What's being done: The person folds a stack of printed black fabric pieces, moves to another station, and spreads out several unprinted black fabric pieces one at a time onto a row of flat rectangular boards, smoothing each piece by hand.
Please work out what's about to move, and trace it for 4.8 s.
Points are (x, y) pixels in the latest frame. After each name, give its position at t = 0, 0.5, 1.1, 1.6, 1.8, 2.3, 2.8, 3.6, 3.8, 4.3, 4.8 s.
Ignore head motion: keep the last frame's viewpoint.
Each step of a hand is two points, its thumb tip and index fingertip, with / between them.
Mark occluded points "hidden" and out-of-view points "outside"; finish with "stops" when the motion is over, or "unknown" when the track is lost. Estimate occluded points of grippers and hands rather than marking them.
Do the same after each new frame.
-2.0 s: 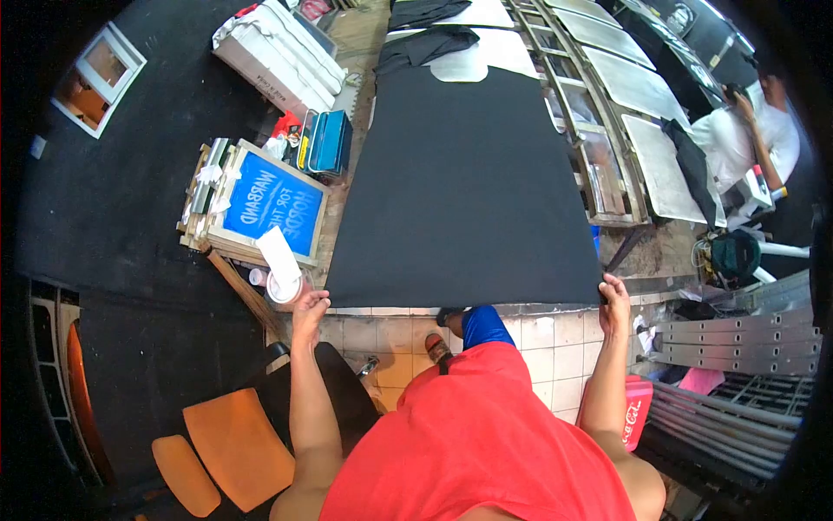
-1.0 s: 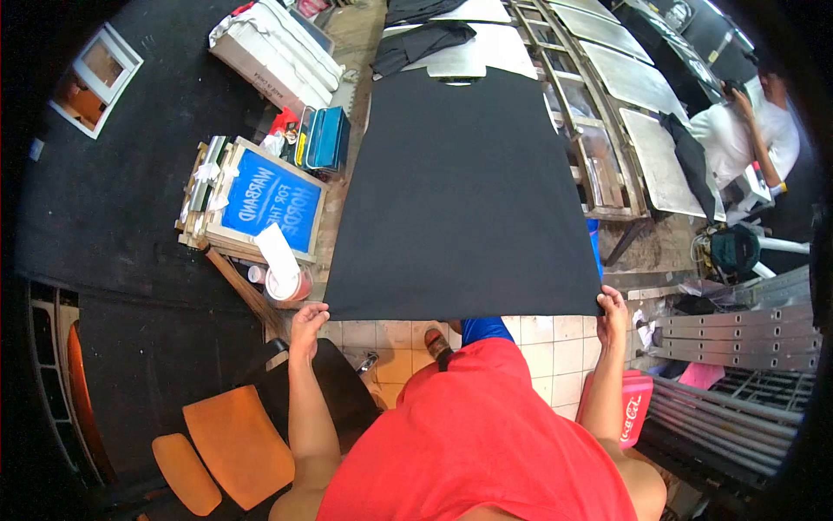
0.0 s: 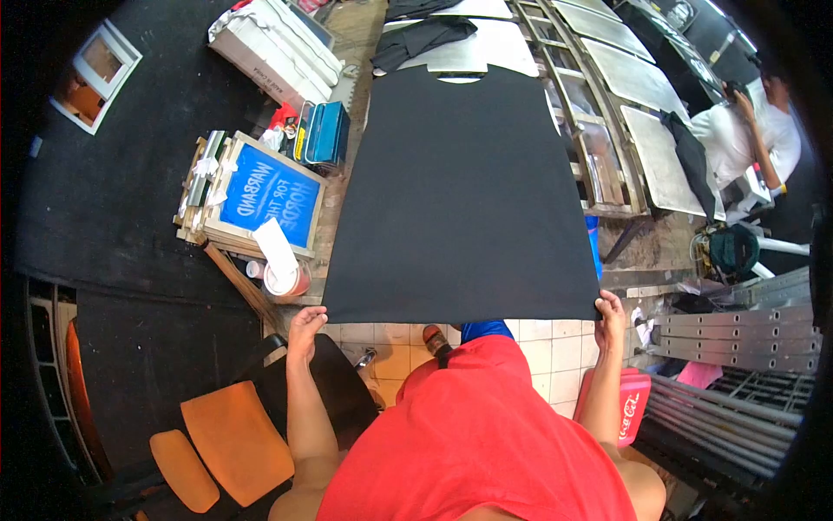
black shirt fabric panel: (462, 182) (461, 187) (461, 187) (461, 188) (461, 188) (461, 188) (463, 188) (460, 127) (459, 124) (459, 132) (460, 113)
left hand: (325, 314)/(324, 307) (325, 320)/(324, 312) (327, 324)/(326, 316) (327, 324)/(327, 317) (326, 323)/(326, 317) (328, 325)/(327, 318) (338, 324)/(338, 318) (356, 156)/(349, 151) (375, 97)/(368, 93) (402, 74)/(397, 77) (407, 63)/(405, 63)
right hand: (599, 299)/(603, 290) (598, 304)/(602, 295) (597, 308)/(601, 297) (596, 307)/(600, 298) (595, 307)/(599, 298) (595, 310)/(600, 301) (586, 310)/(590, 300) (569, 153)/(571, 150) (536, 92)/(540, 89) (510, 75)/(512, 77) (510, 65)/(514, 65)

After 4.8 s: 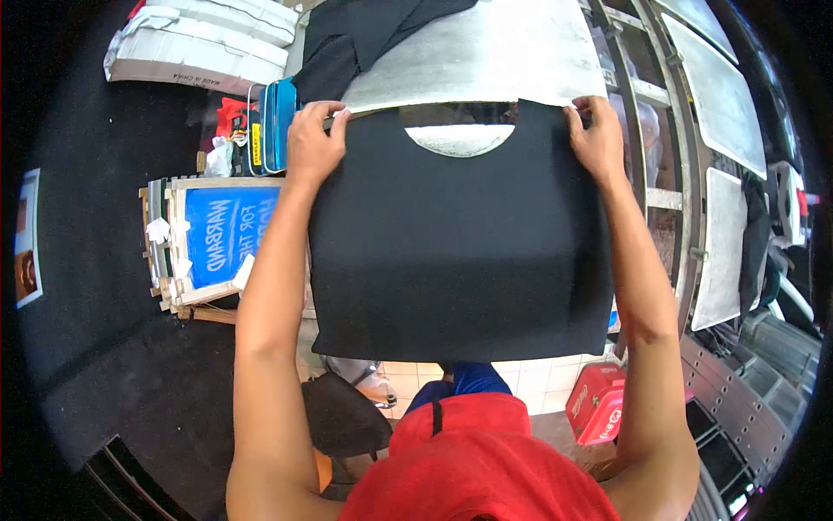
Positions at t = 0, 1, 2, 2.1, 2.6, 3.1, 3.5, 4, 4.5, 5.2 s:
black shirt fabric panel: (461, 247) (472, 247) (444, 261) (445, 265) (459, 261) (460, 259) (462, 257) (465, 258) (467, 257) (455, 255)
left hand: (350, 115)/(346, 109) (429, 99)/(462, 128) (411, 384)/(423, 351) (404, 381)/(415, 349) (328, 354)/(328, 340) (314, 339)/(323, 326) (319, 345)/(319, 338) (322, 340)/(319, 329) (324, 343)/(322, 333) (316, 348)/(314, 337)
right hand: (567, 109)/(575, 105) (539, 159)/(557, 125) (460, 220)/(475, 169) (455, 224)/(471, 175) (575, 377)/(591, 368) (611, 312)/(610, 306) (607, 312)/(614, 308) (616, 293)/(631, 279) (617, 313)/(628, 305) (605, 327)/(615, 323)

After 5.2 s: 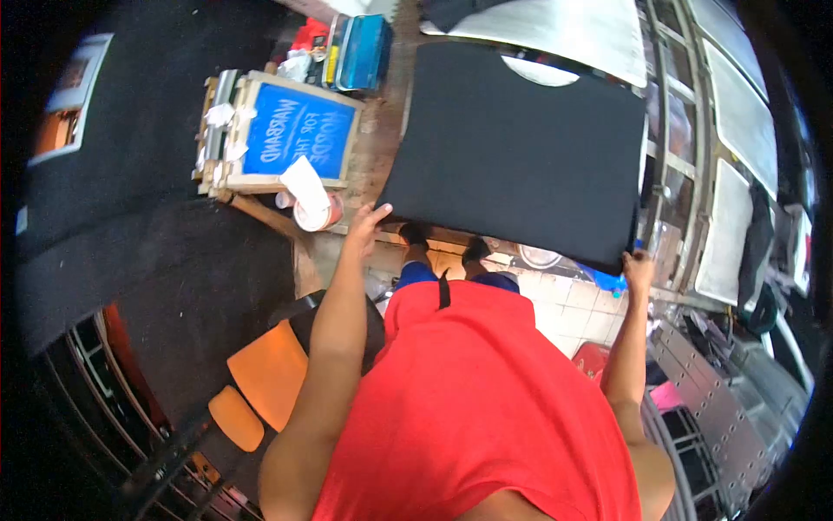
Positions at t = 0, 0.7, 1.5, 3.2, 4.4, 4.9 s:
black shirt fabric panel: (518, 159) (523, 161) (562, 197) stops
black shirt fabric panel: (449, 10) (449, 10) (449, 10) hidden hidden outside
left hand: (386, 204)/(382, 199) (386, 207)/(377, 192) (364, 231)/(375, 222) unknown

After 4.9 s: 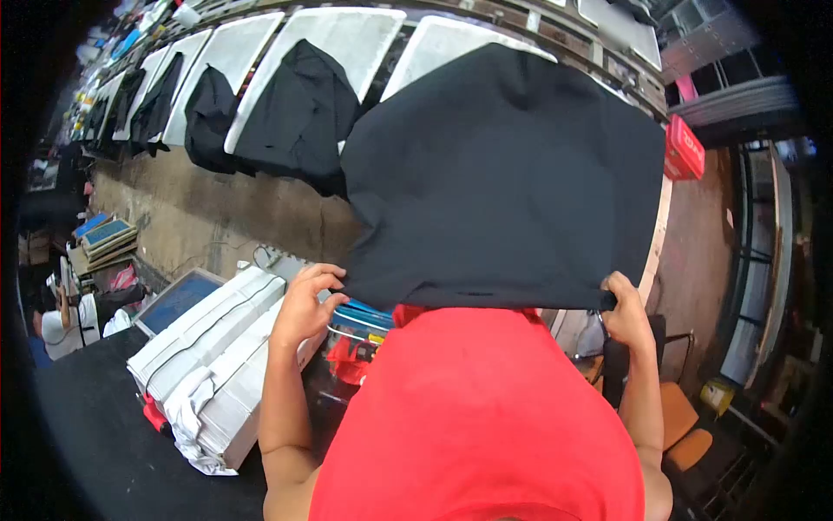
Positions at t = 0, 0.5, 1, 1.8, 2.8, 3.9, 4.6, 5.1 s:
black shirt fabric panel: (488, 189) (482, 157) (477, 147) (486, 137) (472, 149) (435, 229) (400, 104) (455, 66)
left hand: (344, 296)/(338, 285) (343, 153)/(370, 160) (375, 171)/(364, 171) (475, 153)/(473, 151) (463, 164)/(434, 70) (443, 275)/(446, 263) (86, 69)/(93, 60) (140, 252)/(147, 224)
right hand: (611, 303)/(608, 286) (610, 171)/(596, 182) (589, 177)/(576, 195) (564, 159)/(558, 153) (532, 153)/(519, 143) (483, 250)/(470, 264) (668, 52)/(654, 27) (746, 180)/(752, 166)

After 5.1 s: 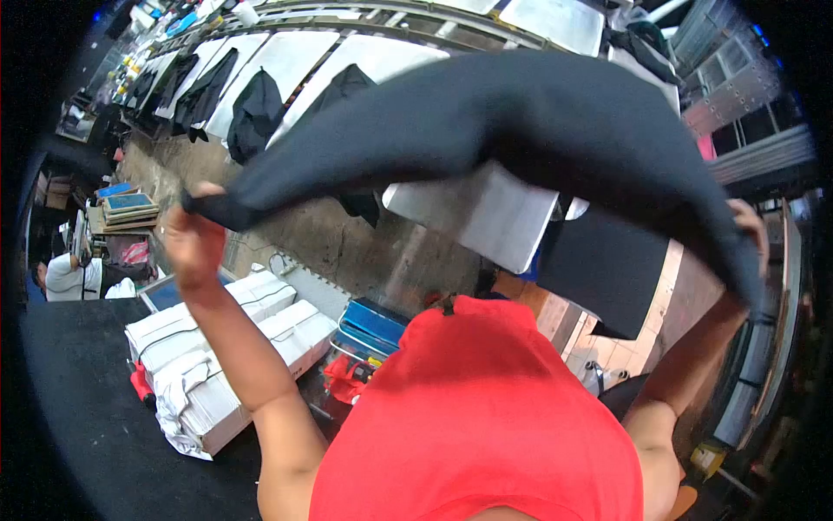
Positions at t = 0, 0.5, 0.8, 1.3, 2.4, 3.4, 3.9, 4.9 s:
black shirt fabric panel: (488, 115) (489, 210) (491, 185) (493, 199) (489, 220) (546, 174) (488, 144) (446, 78)
left hand: (190, 214)/(201, 192) (346, 294)/(351, 283) (359, 205)/(358, 202) (381, 209)/(378, 211) (365, 249)/(366, 244) (348, 327)/(327, 298) (243, 192)/(240, 195) (383, 220)/(367, 217)
right hand: (738, 228)/(745, 214) (610, 303)/(610, 292) (612, 227)/(611, 235) (602, 222)/(600, 232) (603, 261)/(600, 257) (700, 118)/(690, 113) outside (531, 4)/(523, 2)

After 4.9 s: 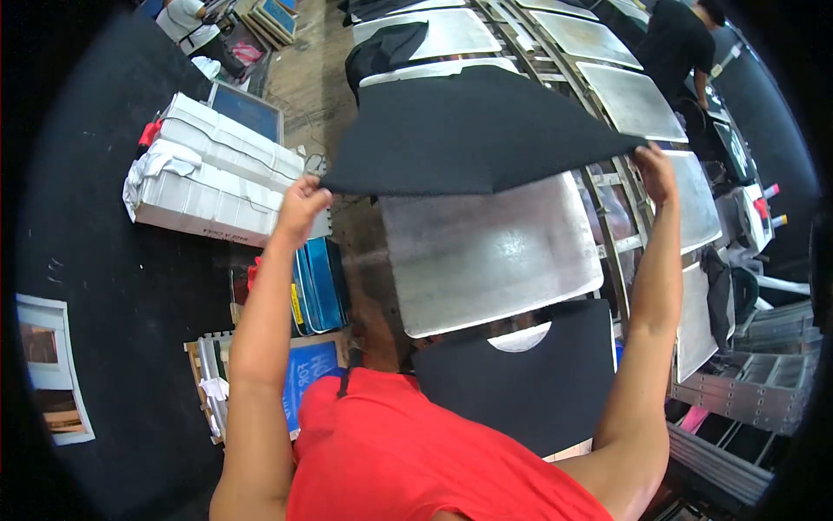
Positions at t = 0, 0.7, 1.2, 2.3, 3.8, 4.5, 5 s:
black shirt fabric panel: (475, 133) (472, 174) (482, 169) (494, 239) (498, 267) (499, 272) (496, 280)
left hand: (327, 189)/(324, 178) (393, 259)/(382, 255) (359, 252)/(358, 246) (390, 357)/(386, 353) (402, 398)/(401, 394) (402, 401)/(400, 400) (402, 406)/(400, 404)
right hand: (639, 144)/(635, 138) (606, 218)/(609, 222) (635, 210)/(636, 212) (645, 274)/(643, 277) (654, 307)/(652, 309) (654, 314)/(653, 317) (654, 320)/(653, 323)

